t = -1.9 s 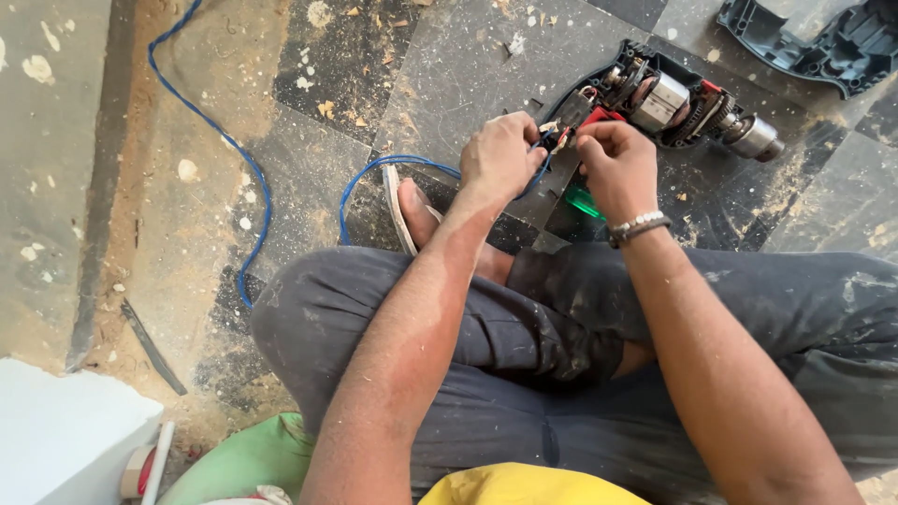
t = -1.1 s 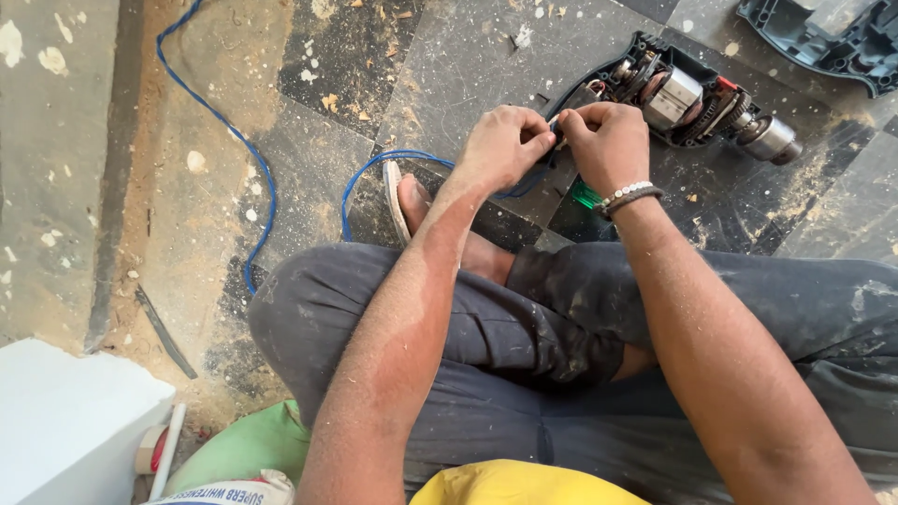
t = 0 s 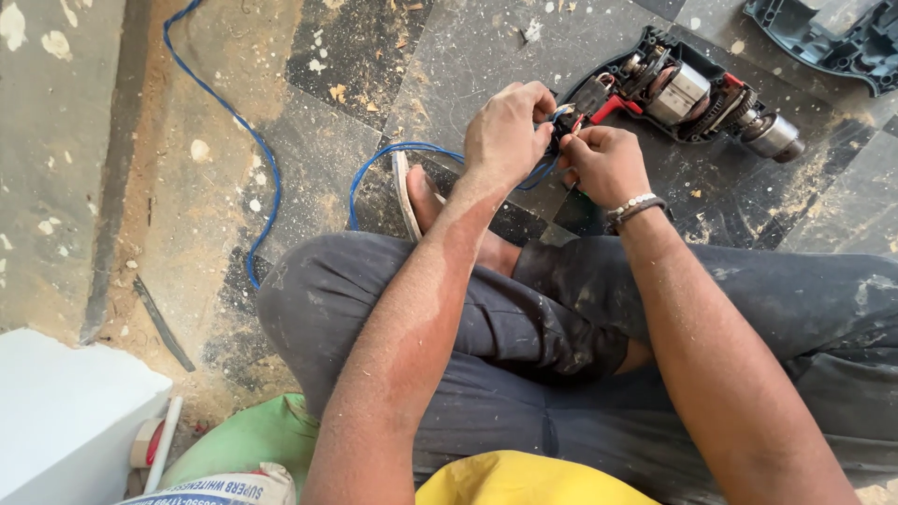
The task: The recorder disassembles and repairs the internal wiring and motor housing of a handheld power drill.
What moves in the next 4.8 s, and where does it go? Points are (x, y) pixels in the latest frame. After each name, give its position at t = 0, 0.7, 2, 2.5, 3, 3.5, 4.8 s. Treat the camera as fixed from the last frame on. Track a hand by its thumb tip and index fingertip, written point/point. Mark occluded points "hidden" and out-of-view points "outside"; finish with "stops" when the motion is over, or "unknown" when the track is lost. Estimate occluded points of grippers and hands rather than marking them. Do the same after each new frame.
blue electrical cable: (391, 147) (389, 144) (378, 122) (376, 124) stops
left hand: (550, 129)/(548, 110) (566, 142)/(552, 140) (555, 127)/(547, 132) (511, 132)/(511, 131) (514, 152)/(517, 142) (522, 145)/(522, 139) (528, 146)/(524, 143)
right hand: (565, 138)/(563, 154) (580, 114)/(566, 142) (573, 133)/(563, 139) stops

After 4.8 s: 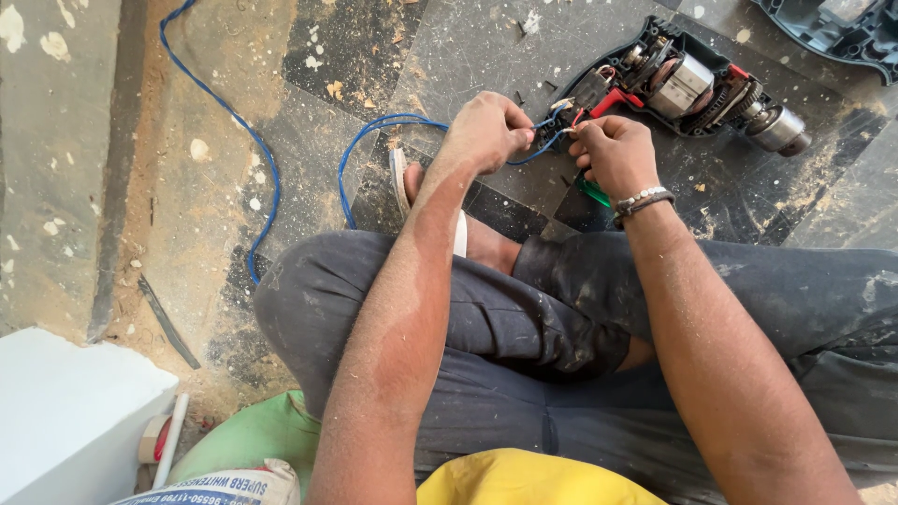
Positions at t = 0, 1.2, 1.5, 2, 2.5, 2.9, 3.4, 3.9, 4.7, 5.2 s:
left hand: (532, 137)/(527, 134) (540, 132)/(528, 110) (573, 138)/(565, 126) (580, 132)/(570, 128) (579, 130)/(566, 129) (581, 134)/(573, 132) (578, 138)/(572, 133) (576, 136)/(572, 130) (583, 130)/(575, 124) (583, 127)/(576, 122)
right hand: (584, 127)/(574, 136) (590, 125)/(578, 135) (594, 125)/(582, 134) (591, 126)/(579, 140) (594, 125)/(584, 130) (594, 129)/(585, 133) (592, 132)/(592, 124) (585, 132)/(593, 135) (601, 128)/(596, 130) (603, 125)/(600, 122)

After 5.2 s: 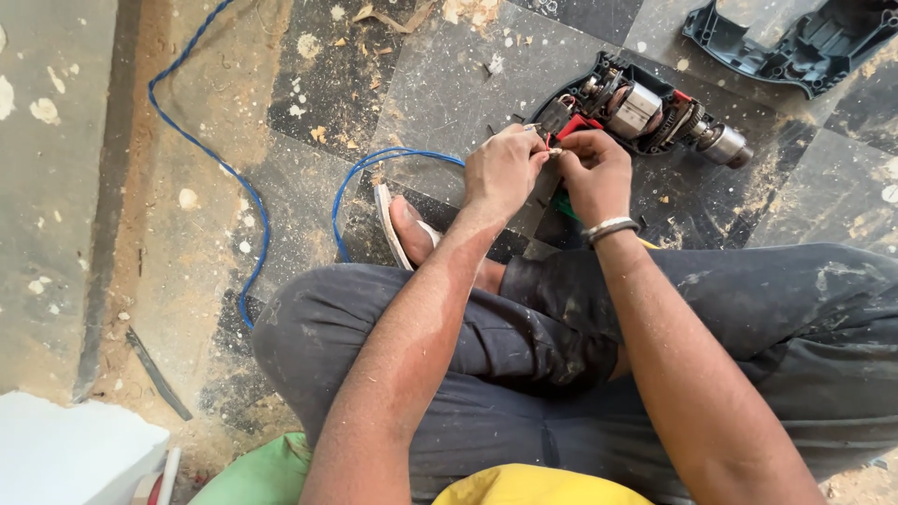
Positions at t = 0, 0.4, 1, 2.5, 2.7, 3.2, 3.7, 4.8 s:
left hand: (549, 154)/(542, 151) (543, 151)/(545, 147) (549, 150)/(542, 148) (544, 144)/(531, 146) (543, 144)/(530, 145) (540, 144)/(530, 147) (542, 137)/(534, 139) (552, 124)/(544, 122)
right hand: (566, 152)/(564, 149) (557, 150)/(564, 148) (561, 154)/(560, 166) (551, 148)/(550, 160) (554, 150)/(558, 163) (556, 149)/(556, 146) (546, 142)/(544, 137) (564, 119)/(552, 123)

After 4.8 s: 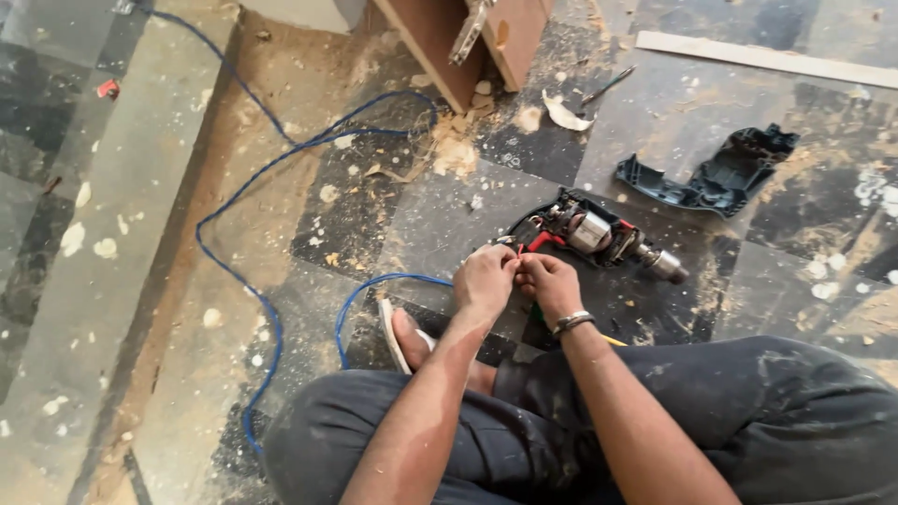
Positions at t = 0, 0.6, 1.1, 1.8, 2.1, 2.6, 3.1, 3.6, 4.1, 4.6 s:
right hand: (527, 256)/(519, 259) (530, 263)/(530, 259) (525, 265)/(519, 271) (520, 265)/(519, 273) (518, 267)/(521, 279) (517, 269)/(526, 277) (521, 266)/(516, 266) (512, 266)/(507, 269) (508, 269)/(502, 275) (510, 271)/(506, 280)

